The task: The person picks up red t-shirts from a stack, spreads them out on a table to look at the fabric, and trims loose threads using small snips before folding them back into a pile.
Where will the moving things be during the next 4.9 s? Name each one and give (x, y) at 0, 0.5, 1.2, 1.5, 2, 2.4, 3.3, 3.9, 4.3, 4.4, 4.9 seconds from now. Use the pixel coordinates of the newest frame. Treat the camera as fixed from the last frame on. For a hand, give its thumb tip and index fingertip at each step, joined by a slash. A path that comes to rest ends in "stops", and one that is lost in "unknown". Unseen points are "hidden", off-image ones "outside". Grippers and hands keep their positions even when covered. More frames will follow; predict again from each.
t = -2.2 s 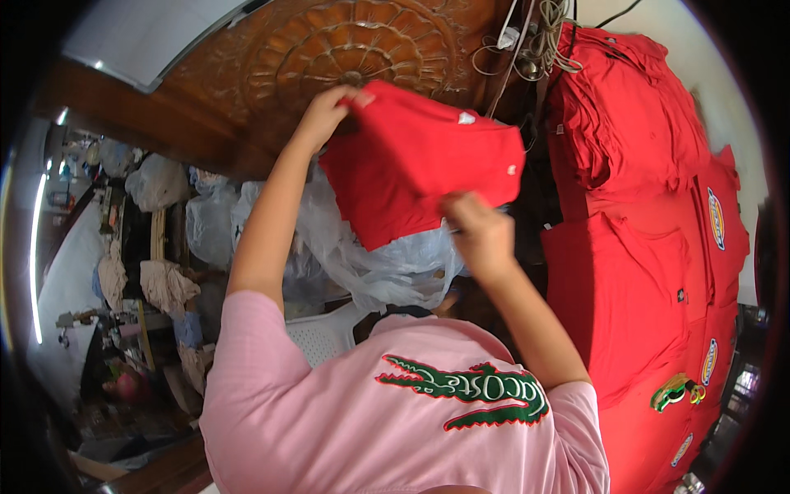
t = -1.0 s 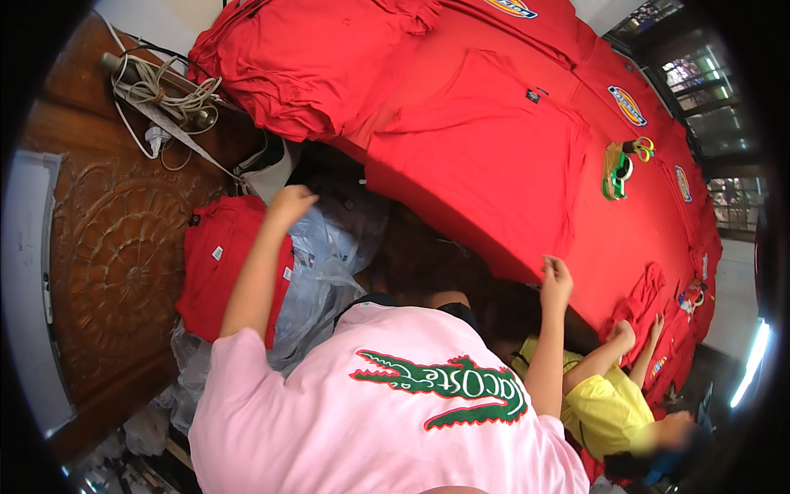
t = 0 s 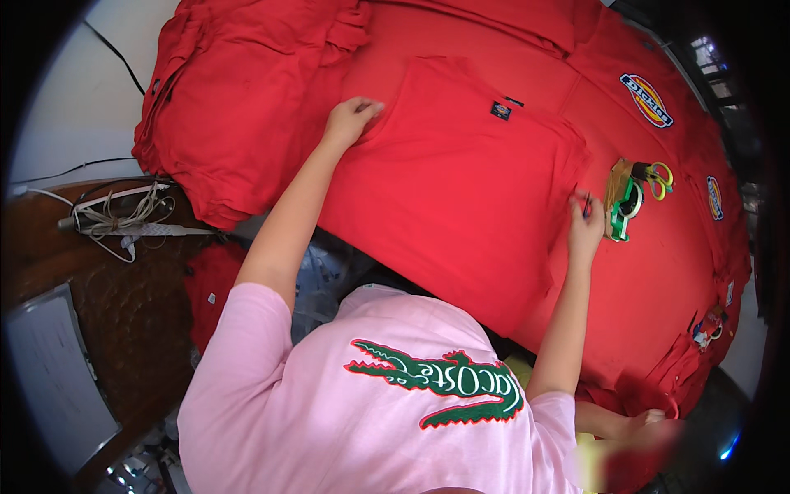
red sleeveless shirt with Dickies logo: (454, 191) (449, 178) (434, 202) (431, 221) (435, 225) (434, 220) (464, 179) (451, 183) (446, 177) (446, 174) (446, 169)
small blue thread snips: (588, 206) (584, 144) (546, 253) (536, 289) (550, 278) (544, 288) (560, 295) (569, 300) (566, 293) stops
left hand: (380, 106)/(373, 105) (430, 57)/(423, 53) (355, 144)/(358, 137) (328, 192)/(331, 180) (343, 164)/(339, 146) (335, 159)/(329, 148) outside (377, 200)/(383, 178) (420, 257)/(422, 252) (412, 261)/(410, 258) (305, 230)/(306, 220)
right hand: (572, 200)/(579, 194) (576, 139)/(583, 140) (544, 246)/(549, 236) (530, 286)/(534, 278) (540, 271)/(551, 270) (539, 278)/(553, 271) (677, 191)/(687, 199) (560, 297)/(577, 289) (548, 272)/(558, 260) (498, 267)/(506, 249) (529, 296)/(528, 280)

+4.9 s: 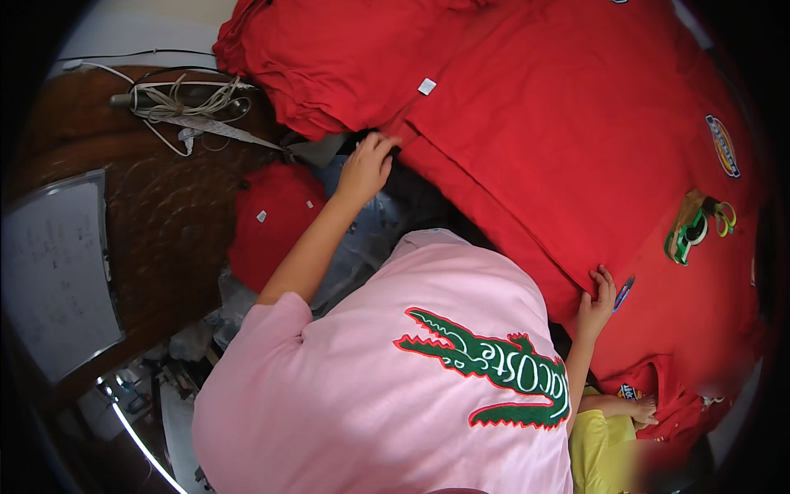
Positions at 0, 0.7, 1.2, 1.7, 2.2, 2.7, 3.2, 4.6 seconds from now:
red sleeveless shirt with Dickies logo: (543, 142) (579, 122) (579, 122) (591, 95) (582, 113) (633, 132) (582, 126) (562, 139)
left hand: (391, 161)/(395, 152) (512, 80)/(522, 73) (549, 117)/(561, 98) (573, 125)/(571, 118) (515, 205)/(521, 182) (627, 122)/(630, 116) (550, 127)/(574, 95) (404, 43)/(415, 35)
right hand: (590, 289)/(594, 272) (642, 221)/(656, 212) (606, 224)/(636, 222) (621, 176)/(634, 163) (601, 171)/(607, 164) (645, 191)/(723, 165) (649, 160)/(630, 142) (670, 269)/(679, 253)

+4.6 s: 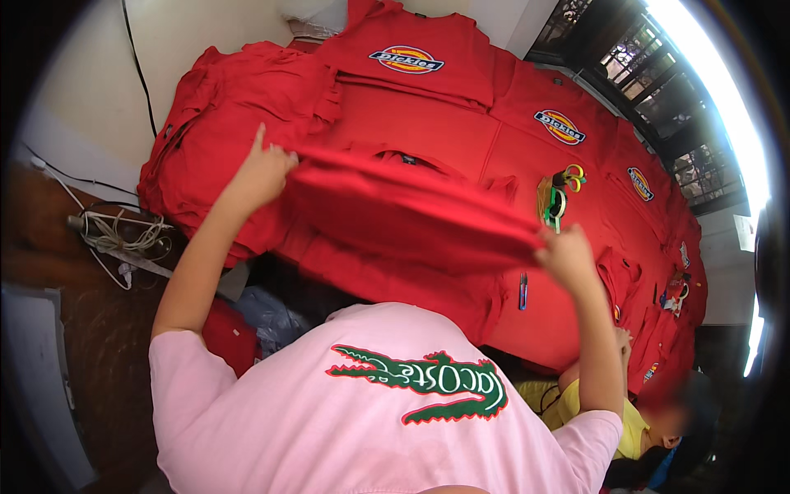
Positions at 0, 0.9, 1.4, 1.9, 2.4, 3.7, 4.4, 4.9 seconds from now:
red sleeveless shirt with Dickies logo: (413, 210) (423, 164) (437, 89) (412, 230) (413, 244) (395, 173) (444, 86) (411, 244)
left hand: (280, 174)/(287, 166) (100, 86)/(107, 29) unknown
right hand: (543, 256)/(545, 240) (717, 292)/(720, 262) (730, 299)/(736, 292) (483, 355)/(478, 347) (495, 343)/(500, 335) (626, 254)/(630, 233) (745, 282)/(748, 246) (510, 362)/(504, 341)

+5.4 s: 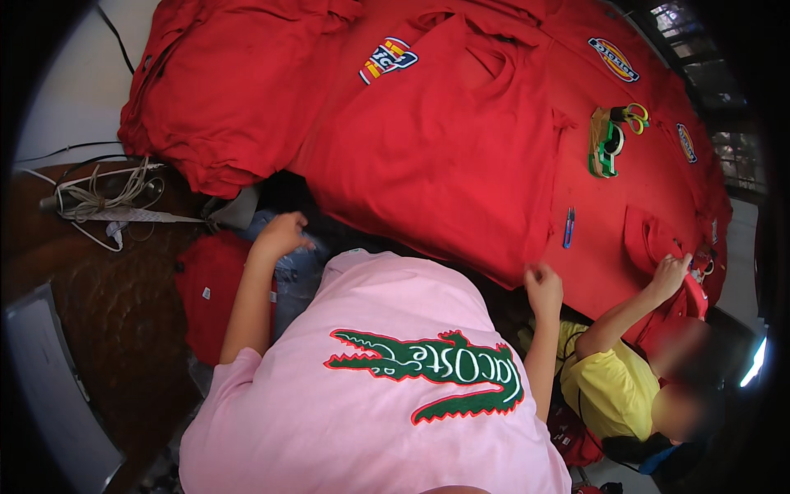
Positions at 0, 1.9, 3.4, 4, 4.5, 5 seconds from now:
red sleeveless shirt with Dickies logo: (438, 154) (439, 150) (445, 154) (444, 144) (551, 137) (572, 248)
small blue thread snips: (569, 227) (510, 108) (355, 186) (497, 231) (669, 311) hidden
left hand: (309, 237)/(304, 221) (470, 106)/(469, 102) (328, 148)/(324, 144) (360, 164)/(355, 156) (465, 212)/(474, 157) (365, 251)/(446, 206)
right hand: (526, 273)/(531, 264) (491, 112)/(493, 98) (356, 187)/(331, 152) (377, 174)/(359, 146) (676, 117)/(683, 101) unknown

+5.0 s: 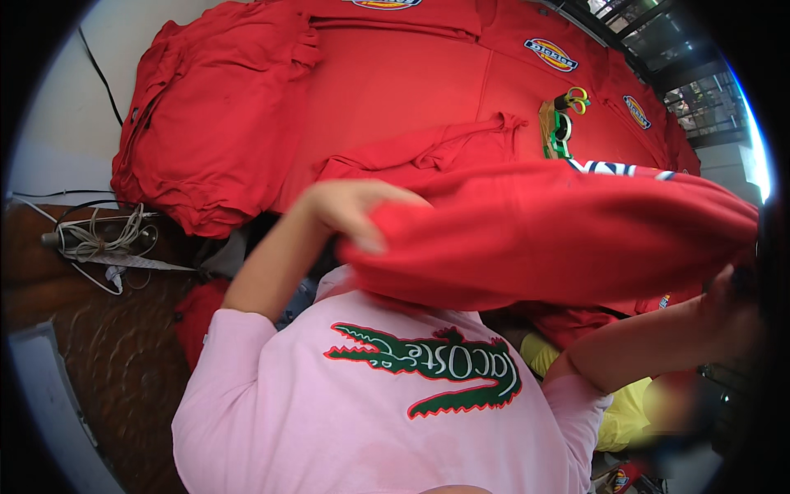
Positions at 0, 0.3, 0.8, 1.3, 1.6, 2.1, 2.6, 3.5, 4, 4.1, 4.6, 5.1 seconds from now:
red sleeveless shirt with Dickies logo: (543, 235) (453, 92) (415, 155) (403, 168) (421, 185) (422, 184) (415, 187) (417, 194) (417, 198) stops
small blue thread snips: (741, 284) (656, 158) (555, 228) (493, 197) (469, 272) (493, 235) (465, 185) (453, 182) (451, 182) (451, 183) (449, 183) (470, 201)
left hand: (365, 263)/(428, 221) outside (313, 246)/(327, 225) (366, 196)/(369, 194) (416, 142)/(424, 142) (422, 140)/(419, 133) (425, 177)/(423, 174) (423, 184)/(429, 175) (428, 186)/(432, 177) (429, 186)/(431, 177) (417, 181)/(428, 175) (426, 197)/(432, 185)

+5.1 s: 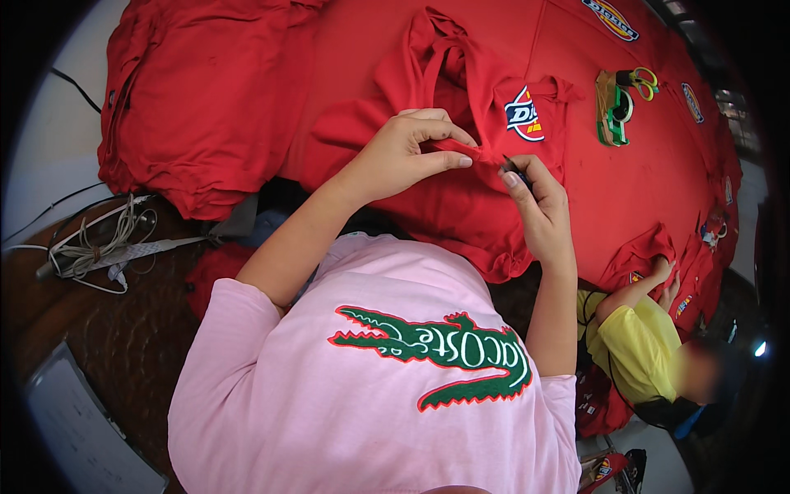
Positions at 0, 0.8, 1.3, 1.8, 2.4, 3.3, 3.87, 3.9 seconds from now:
small blue thread snips: (517, 174) hidden hidden hidden hidden (508, 154) (487, 167) (487, 167)
left hand: (463, 167)/(471, 151) (455, 164)/(464, 153) (454, 171)/(463, 159) (460, 173)/(466, 163) (460, 181)/(464, 171) (458, 160)/(463, 148) stops
right hand: (506, 174)/(508, 174) (479, 161)/(480, 171) (478, 168)/(478, 178) (482, 169)/(479, 183) (506, 162)/(494, 180) (491, 155)/(510, 137) (474, 164)/(492, 161) (473, 165)/(492, 161)

